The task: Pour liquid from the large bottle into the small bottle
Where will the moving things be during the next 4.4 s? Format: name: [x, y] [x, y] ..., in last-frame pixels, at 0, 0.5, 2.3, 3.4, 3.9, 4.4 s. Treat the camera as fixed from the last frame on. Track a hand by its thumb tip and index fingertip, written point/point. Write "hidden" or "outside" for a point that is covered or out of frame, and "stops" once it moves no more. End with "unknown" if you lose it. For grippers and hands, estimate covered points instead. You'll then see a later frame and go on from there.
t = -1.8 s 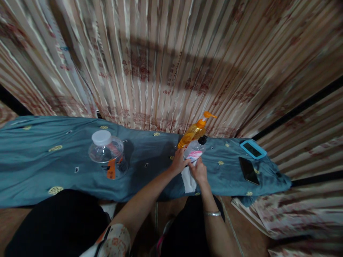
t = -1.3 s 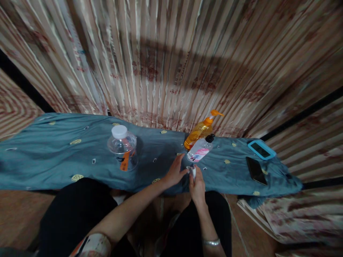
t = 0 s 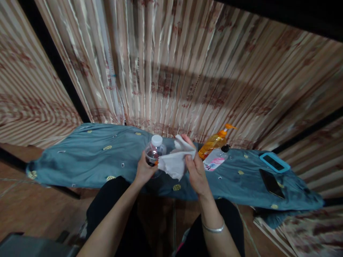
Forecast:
clear plastic bottle with white cap and orange label: [154, 153] hidden [168, 159] hidden [170, 159] [169, 162]
white tissue: [176, 159] [160, 160] [161, 174] [167, 181] [173, 165] [168, 185]
right hand: [181, 155]/[180, 138] [157, 150]/[159, 143] [162, 161]/[178, 151] [163, 177]/[175, 163] [185, 149]/[180, 138] [175, 160]/[169, 162]

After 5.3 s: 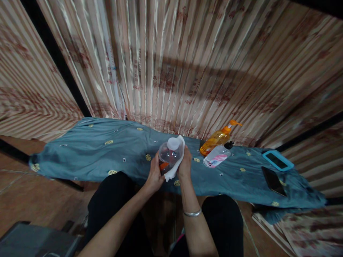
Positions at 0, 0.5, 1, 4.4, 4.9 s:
clear plastic bottle with white cap and orange label: [169, 156] [169, 155] [164, 155] [136, 131] [138, 131]
white tissue: [176, 164] [169, 177] [168, 172] [177, 145] [193, 168]
left hand: [168, 173]/[160, 151] [165, 173]/[158, 151] [168, 170]/[159, 152] [143, 141]/[133, 135] unknown
right hand: [184, 147]/[174, 146] [177, 158]/[168, 164] [176, 149]/[167, 152] [172, 156]/[171, 144] [200, 179]/[191, 170]

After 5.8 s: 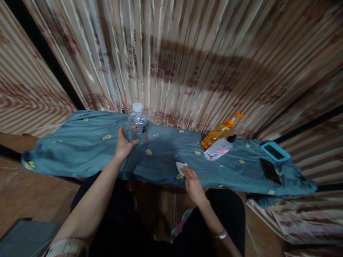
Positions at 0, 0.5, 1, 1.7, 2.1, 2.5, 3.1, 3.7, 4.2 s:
white tissue: [181, 168] [177, 150] [186, 139] [187, 130] [182, 139] [176, 140] [207, 161] [175, 159] [141, 161]
left hand: [139, 140]/[123, 127] [154, 149]/[156, 146] [163, 160]/[167, 158] [171, 173]/[172, 174] [159, 155]/[161, 156] [155, 149]/[158, 148] [148, 156]/[152, 157] [134, 160]/[137, 160] [136, 152]/[139, 150]
right hand: [188, 179]/[180, 170] [176, 159]/[174, 152] [187, 145]/[183, 141] [186, 135]/[184, 132] [184, 145]/[180, 141] [169, 147]/[170, 141] [207, 170]/[201, 160] [180, 169]/[173, 162] [143, 170]/[139, 162]

